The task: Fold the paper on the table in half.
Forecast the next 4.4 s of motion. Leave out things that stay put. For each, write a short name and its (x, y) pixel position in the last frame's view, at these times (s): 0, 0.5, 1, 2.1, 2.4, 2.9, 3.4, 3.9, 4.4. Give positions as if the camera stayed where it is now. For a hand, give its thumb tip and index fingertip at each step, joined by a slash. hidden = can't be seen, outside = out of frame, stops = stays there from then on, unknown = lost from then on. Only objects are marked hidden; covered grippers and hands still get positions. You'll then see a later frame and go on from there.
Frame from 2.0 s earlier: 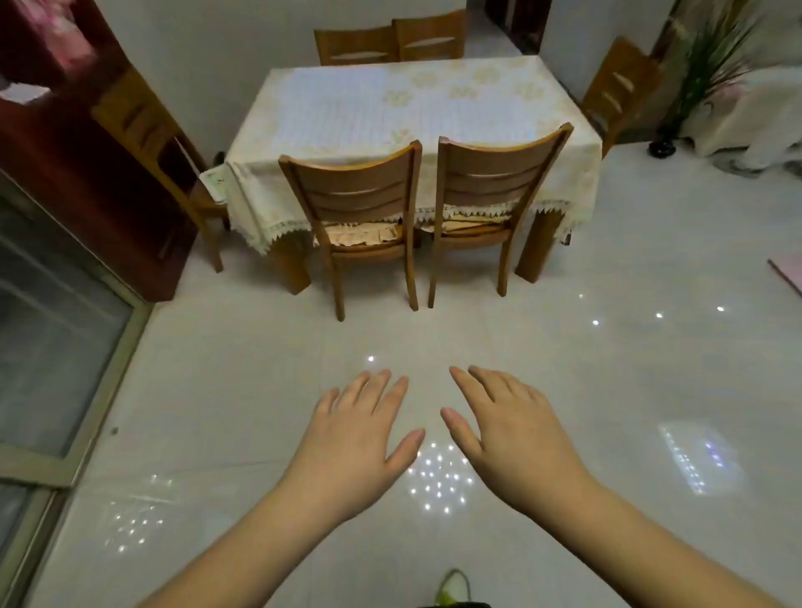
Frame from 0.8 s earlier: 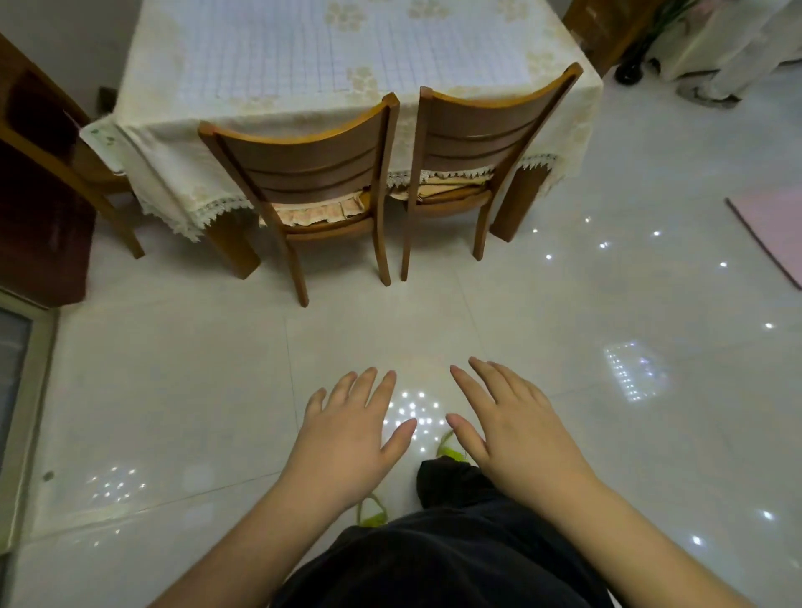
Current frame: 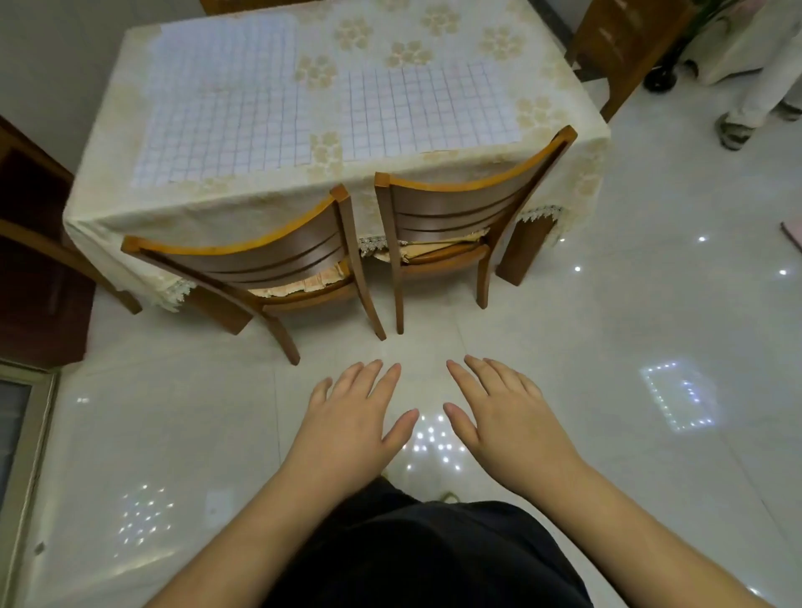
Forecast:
white grid-patterned sheet: (426, 109) (426, 109) (426, 109) (426, 109) (426, 109) (426, 109) (425, 111) (426, 103) (437, 75)
left hand: (416, 403)/(400, 351) (387, 252)/(384, 225) (438, 157)/(431, 141) (398, 79)/(390, 78) (403, 88)/(395, 93) (369, 121)/(362, 120) (349, 124)/(341, 139) (360, 93)/(354, 98) (418, 47)/(415, 49)
right hand: (451, 403)/(459, 381) (414, 243)/(422, 227) (457, 166)/(467, 169) (424, 82)/(426, 76) (420, 92)/(420, 83) (416, 114)/(417, 103) (414, 121)/(417, 107) (419, 119)/(419, 106) (425, 24)/(421, 52)

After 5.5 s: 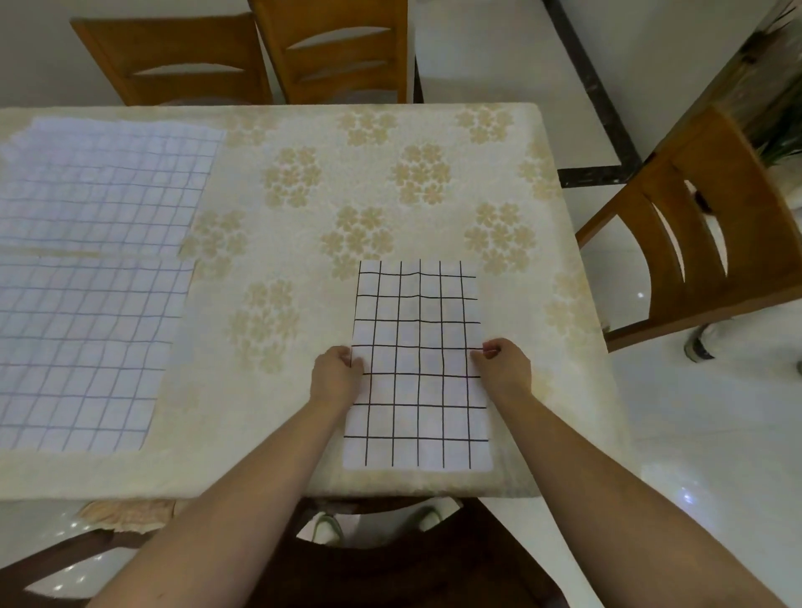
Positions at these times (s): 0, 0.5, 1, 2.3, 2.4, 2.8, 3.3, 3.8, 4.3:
white grid-patterned sheet: (417, 360) (417, 359) (416, 360) (409, 362) (407, 365) (398, 362) (383, 297) (379, 356) (379, 393)
left hand: (358, 358)/(350, 354) (356, 343)/(351, 345) (358, 348)/(351, 345) (340, 349)/(346, 351) (335, 352)/(342, 352) (329, 344)/(333, 353) (287, 273)/(289, 283) (299, 366)/(302, 368) (288, 362)/(293, 349)
right hand: (476, 351)/(482, 349) (471, 348)/(480, 351) (474, 346)/(485, 345) (461, 351)/(472, 351) (459, 354)/(470, 354) (459, 339)/(461, 345) (464, 282)/(462, 287) (446, 382)/(453, 391) (448, 378)/(442, 362)

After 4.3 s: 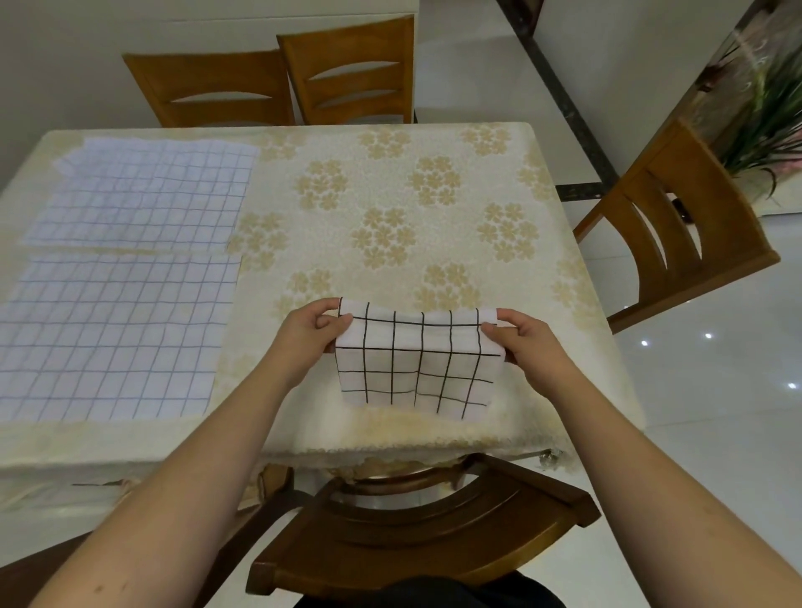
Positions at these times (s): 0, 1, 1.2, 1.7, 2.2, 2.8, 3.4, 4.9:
white grid-patterned sheet: (417, 355) (425, 357) (418, 321) (396, 312) (411, 313) (420, 345) (413, 342) (396, 372)
left hand: (351, 318)/(353, 309) (337, 313)/(362, 312) (351, 295)/(360, 292) (383, 285)/(397, 269) (334, 251)/(323, 226) (385, 321)/(386, 323) (378, 339)/(383, 329) (357, 377)/(358, 368)
right hand: (484, 326)/(477, 316) (507, 313)/(481, 311) (498, 294)/(484, 290) (441, 328)/(441, 292) (429, 306)/(439, 313) (458, 332)/(457, 323) (457, 348)/(463, 329) (436, 343)/(448, 344)

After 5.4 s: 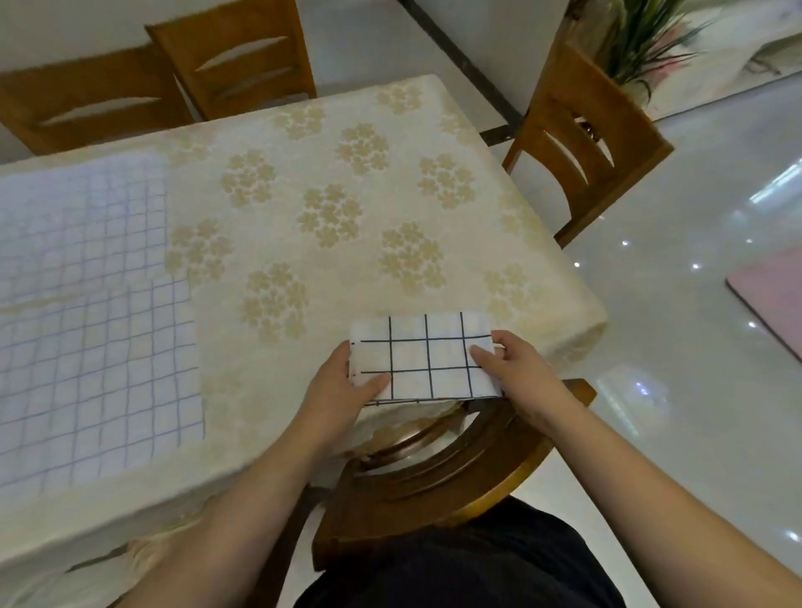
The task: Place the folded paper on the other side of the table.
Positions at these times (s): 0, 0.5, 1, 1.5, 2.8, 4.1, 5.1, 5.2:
white grid-patterned sheet: (424, 359) (557, 395) (748, 439) (771, 363) outside (703, 31) outside outside
left hand: (389, 372)/(374, 346) (499, 375)/(505, 377) (688, 412)/(689, 403) (720, 337)/(712, 331) (769, 141)/(765, 142) (682, 25)/(675, 31) outside outside
right hand: (466, 342)/(469, 338) (625, 396)/(617, 404) outside outside outside (722, 20)/(721, 24) outside outside

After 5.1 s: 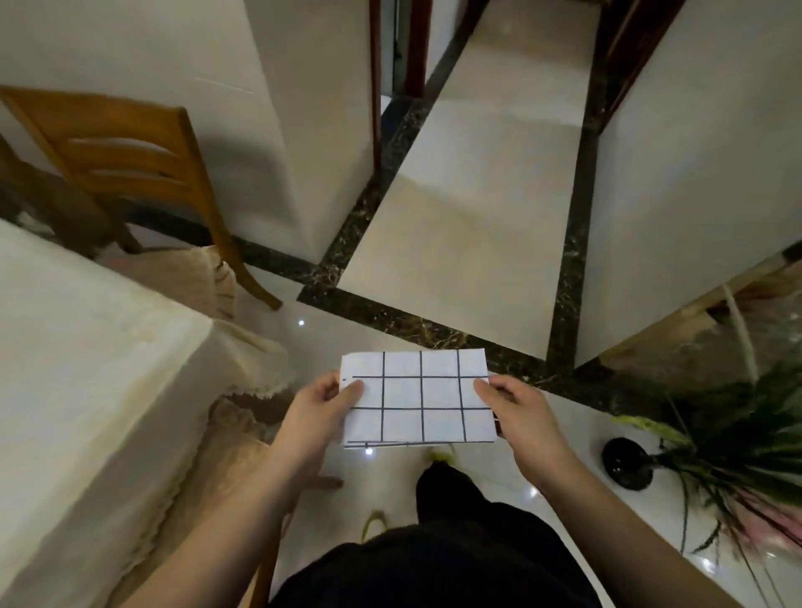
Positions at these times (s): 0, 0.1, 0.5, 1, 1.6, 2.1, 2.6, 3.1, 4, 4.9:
white grid-patterned sheet: (417, 397) (412, 367) (399, 283) (297, 245) (192, 211) (139, 228) (115, 289) (89, 320) (93, 326) (102, 327)
left hand: (361, 383)/(366, 377) (358, 356)/(359, 353) (349, 284)/(347, 284) (248, 260)/(254, 265) (153, 242)/(161, 245) (129, 272)/(132, 274) (130, 322)/(143, 326) (123, 344)/(114, 365) (116, 322)/(94, 357) (72, 322)/(54, 362)
right hand: (478, 379)/(473, 380) (469, 349)/(463, 351) (438, 260)/(436, 263) (328, 217)/(326, 224) (210, 177)/(209, 185) (134, 197)/(133, 204) (87, 263)/(89, 267) (57, 300)/(56, 303) (98, 319)/(69, 342) (64, 319)/(36, 342)

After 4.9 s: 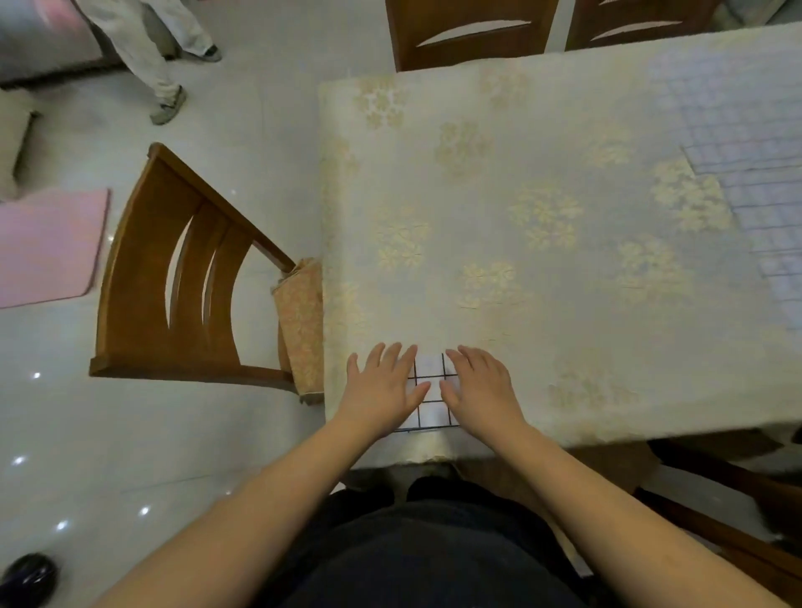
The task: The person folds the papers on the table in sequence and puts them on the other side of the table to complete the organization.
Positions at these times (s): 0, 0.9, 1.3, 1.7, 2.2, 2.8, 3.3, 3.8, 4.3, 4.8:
left hand: (423, 379)/(410, 342) (122, 534)/(119, 485) outside/(6, 527) outside outside outside outside (13, 0)/outside outside outside
right hand: (442, 377)/(450, 346) (154, 518)/(170, 471) (35, 530)/(51, 476) (2, 454)/(15, 409) outside outside outside/(34, 120) (39, 6)/(71, 5) outside outside

